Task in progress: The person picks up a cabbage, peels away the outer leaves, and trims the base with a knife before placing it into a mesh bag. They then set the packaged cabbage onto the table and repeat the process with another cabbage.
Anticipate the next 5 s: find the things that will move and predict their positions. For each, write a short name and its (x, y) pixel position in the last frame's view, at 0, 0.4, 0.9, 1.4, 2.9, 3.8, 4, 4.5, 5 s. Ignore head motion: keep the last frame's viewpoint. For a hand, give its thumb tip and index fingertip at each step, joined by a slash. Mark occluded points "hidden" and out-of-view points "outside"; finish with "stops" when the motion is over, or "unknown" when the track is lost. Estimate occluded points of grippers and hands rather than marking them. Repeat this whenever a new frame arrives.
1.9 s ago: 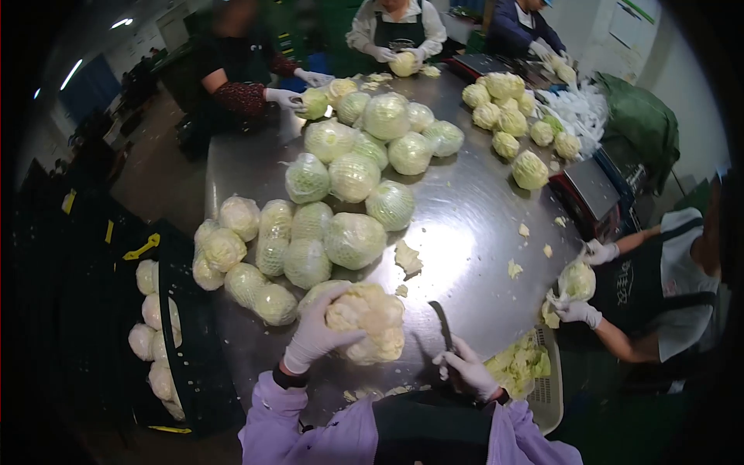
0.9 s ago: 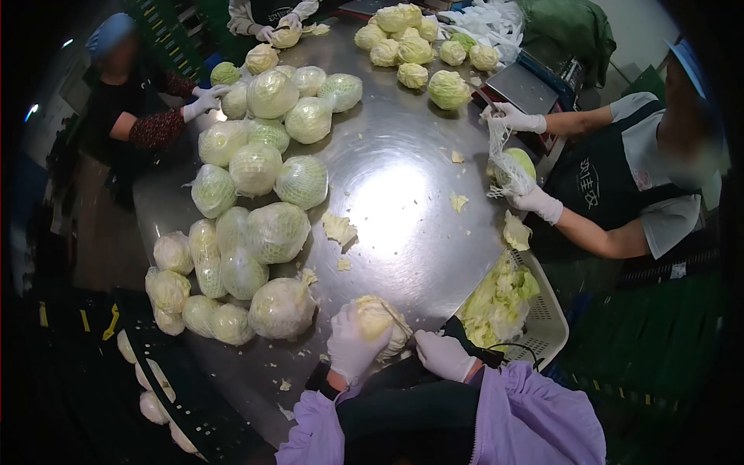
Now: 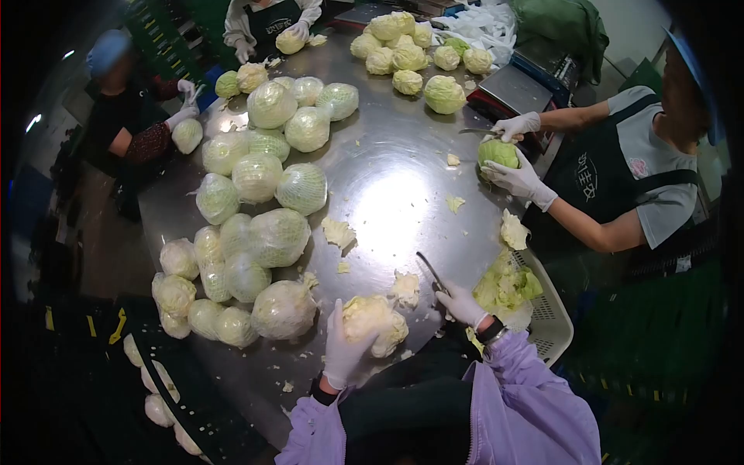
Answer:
pale ruffled cabbage: (373, 324) (378, 322) (363, 340) (367, 310) (375, 325) (367, 322) (365, 321) (358, 319) (357, 318)
curved knife: (436, 279) (392, 295) (387, 271) (393, 287) (398, 289) (420, 291) (421, 285) (426, 272) (411, 278)
left hand: (378, 334)/(340, 302) (385, 337)/(346, 307) (366, 360)/(326, 329) (346, 336)/(325, 316) (369, 334)/(344, 320) (351, 333)/(344, 331) (347, 327)/(331, 315) (350, 332)/(330, 300) (352, 331)/(326, 299)
right hand: (435, 297)/(434, 285) (401, 310)/(399, 297) (391, 285)/(395, 281) (388, 319)/(393, 285) (405, 301)/(403, 285) (418, 315)/(416, 310) (420, 311)/(421, 307) (424, 300)/(433, 279) (407, 314)/(409, 307)

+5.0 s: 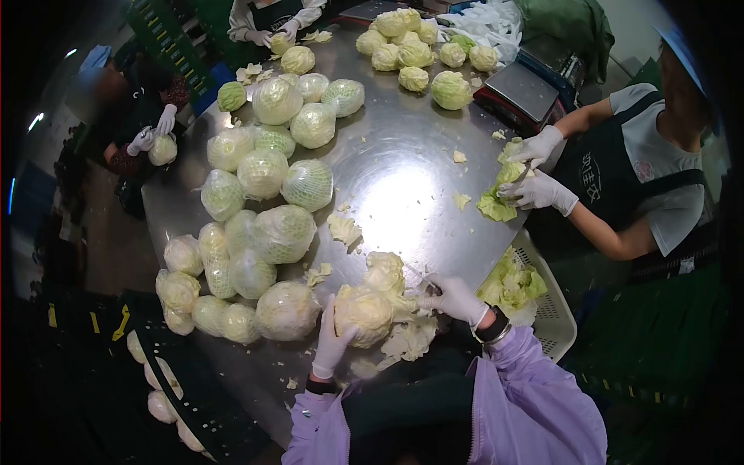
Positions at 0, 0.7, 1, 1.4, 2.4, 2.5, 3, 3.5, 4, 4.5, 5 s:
pale ruffled cabbage: (363, 315) (357, 315) (379, 309) (369, 322) (429, 286) (428, 283) (388, 308) (381, 307) (383, 306) (385, 305) (361, 315)
curved knife: (417, 276) (381, 290) (404, 283) (389, 275) (469, 271) (466, 268) (435, 289) (395, 298) (397, 296) (416, 263) (413, 276)
left hand: (358, 328)/(332, 296) (350, 332)/(332, 310) (377, 326)/(348, 292) (377, 349)/(348, 308) (434, 315)/(409, 277) (433, 315)/(404, 275) (396, 330)/(354, 291) (384, 314)/(353, 295) (390, 312)/(360, 294) (382, 310)/(360, 288) (344, 327)/(331, 305)
right hand: (413, 312)/(415, 304) (379, 309)/(382, 293) (399, 301)/(404, 290) (383, 303)/(391, 279) (456, 279)/(451, 269) (453, 275)/(450, 264) (422, 304)/(417, 284) (404, 313)/(409, 285) (404, 307)/(410, 284) (422, 270)/(420, 266) (412, 289)/(416, 283)

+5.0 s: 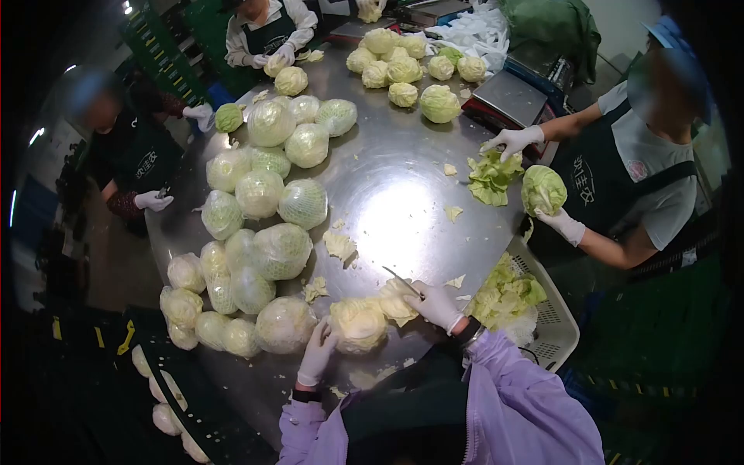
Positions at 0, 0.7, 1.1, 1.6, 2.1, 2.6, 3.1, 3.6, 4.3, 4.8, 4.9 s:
pale ruffled cabbage: (357, 324) (376, 322) (375, 320) (379, 324) (383, 326) (369, 327) (362, 339) (359, 344) (355, 316) (363, 261) (373, 234)
curved knife: (406, 285) (383, 320) (396, 301) (391, 299) (396, 300) (386, 302) (397, 301) (409, 292) (428, 292) (409, 285) (412, 265)
left hand: (340, 336)/(328, 316) (395, 339)/(365, 312) (396, 332)/(365, 307) (400, 340)/(371, 309) (401, 343)/(376, 310) (379, 358)/(355, 321) (369, 370)/(342, 331) (381, 373)/(357, 332) (327, 315)/(353, 295) (265, 347)/(265, 328) (215, 345)/(212, 333)
right hand: (404, 297)/(409, 291) (393, 327)/(398, 300) (396, 308)/(400, 294) (396, 311)/(396, 296) (403, 312)/(403, 305) (384, 327)/(387, 299) (385, 316)/(385, 322) (409, 318)/(404, 312) (423, 324)/(421, 285) (415, 242)/(385, 247) (419, 221)/(398, 224)

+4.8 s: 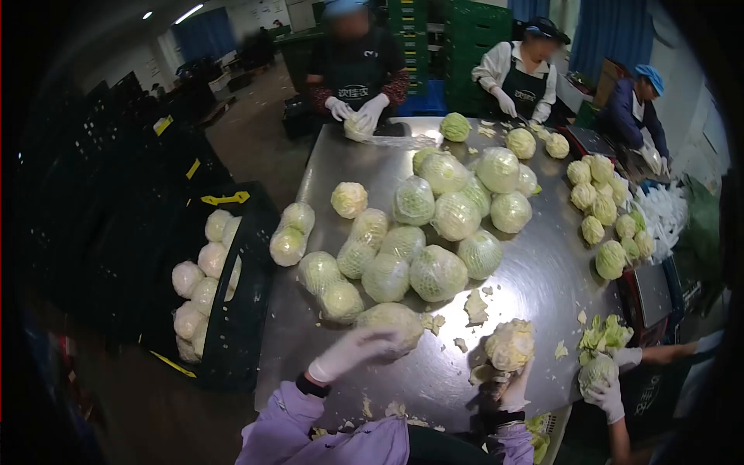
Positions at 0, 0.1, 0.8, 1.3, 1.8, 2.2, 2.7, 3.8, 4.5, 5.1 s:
pale ruffled cabbage: (510, 345) (526, 331) (571, 207) stops
curved knife: (502, 381) (514, 369) (442, 396) (486, 387) (474, 382) (475, 385) (470, 379) (499, 378) (463, 385) (467, 381)
large pale cabbage: (391, 329) (391, 329) (396, 329) (454, 379) (449, 377) (449, 378) (445, 375) (434, 395) (422, 405) (439, 416)
plastic wrap with white foam net: (391, 329) (391, 329) (396, 328) (456, 379) (453, 378) (455, 378) (452, 376) (452, 401) (433, 408) hidden
left hand: (385, 345)/(395, 329) (336, 302)/(339, 289) (398, 339)/(388, 301) (453, 406)/(452, 356) (454, 401)/(448, 354) (453, 398)/(449, 352) (443, 393)/(442, 345) (438, 403)/(443, 372) (425, 382)/(428, 380) (440, 392)/(448, 393)
right hand: (534, 356)/(511, 342) (547, 344)/(530, 332) (440, 408)/(434, 400) (475, 404)/(478, 393) (469, 404)/(473, 406) (469, 400)/(473, 397) (469, 394)/(472, 389) (476, 397)/(475, 400) (441, 415)/(448, 405) (454, 399)/(461, 388)

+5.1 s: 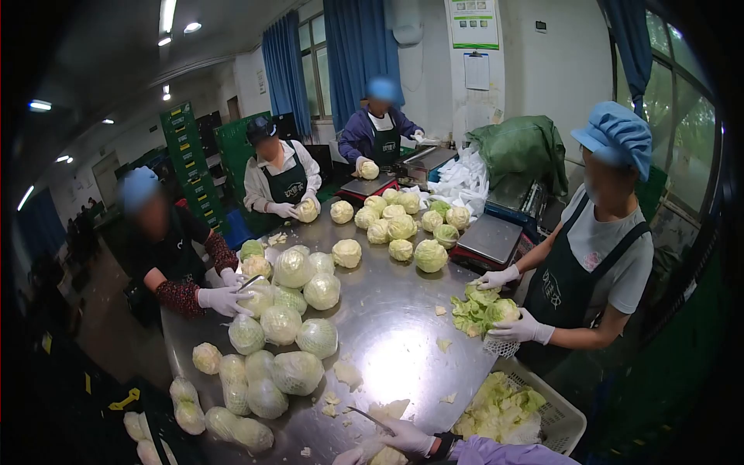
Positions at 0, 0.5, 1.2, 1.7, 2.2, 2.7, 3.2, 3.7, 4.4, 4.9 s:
curved knife: (374, 422) (361, 414) (378, 398) (402, 390) (425, 391) (543, 406) (424, 410) (398, 404) (379, 411) (384, 392)
large pale cabbage: (387, 457) hidden hidden (366, 434) (402, 444) (400, 436) (398, 432) (380, 427) (376, 425) (382, 420)
plastic wrap with white foam net: hidden hidden hidden (382, 423) (416, 442) (515, 427) (533, 433) stops
left hand: (356, 442)/(364, 439) (356, 421)/(363, 418) (357, 409)/(364, 406) (362, 421)/(363, 408) (408, 423)/(410, 413) (389, 428)/(384, 417) (394, 452)/(374, 420) (362, 433)/(347, 419) (380, 422)/(359, 405) (384, 420)/(362, 405)
right hand: (376, 439)/(377, 430) (364, 432)/(361, 417) (372, 423)/(368, 418) (395, 416)/(394, 422) (420, 419)/(419, 419) (533, 410)/(537, 407) (422, 416)/(413, 413) (395, 418)/(396, 410) (389, 418)/(390, 404) (395, 397)/(395, 395)

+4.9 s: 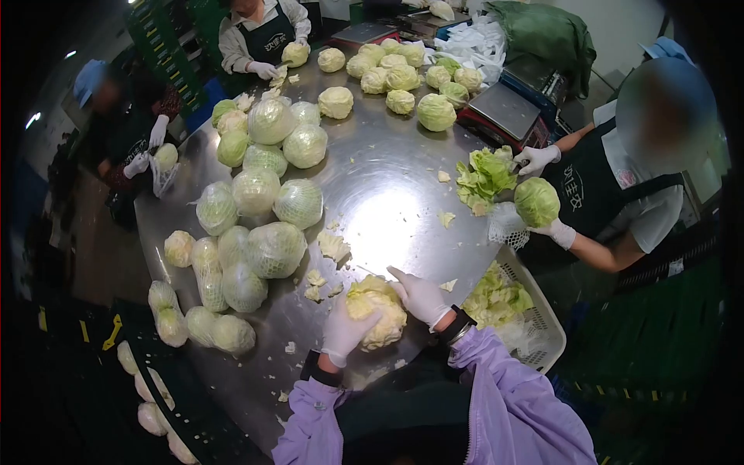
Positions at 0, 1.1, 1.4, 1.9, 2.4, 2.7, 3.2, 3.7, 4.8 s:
curved knife: (378, 277) (372, 277) (388, 298) (385, 318) (355, 315) (392, 279) (377, 314) (400, 300) (384, 308)
large pale cabbage: (375, 314) (371, 338) (353, 345) (361, 342) (354, 349) (351, 349) (375, 349) (364, 331) (365, 323)
left hand: (379, 315)/(351, 294) (373, 342)/(350, 313) (346, 347)/(331, 321) (351, 342)/(332, 324) (338, 348)/(332, 324) (339, 353)/(330, 325) (352, 347)/(344, 328) (358, 347)/(342, 326) (371, 337)/(349, 313)
right hand: (392, 285)/(391, 281) (373, 299)/(374, 291) (386, 318)/(390, 297) (393, 324)/(390, 316) (365, 330)/(363, 310) (392, 299)/(392, 289) (374, 333)/(372, 314) (390, 314)/(386, 309) (380, 328)/(382, 306)

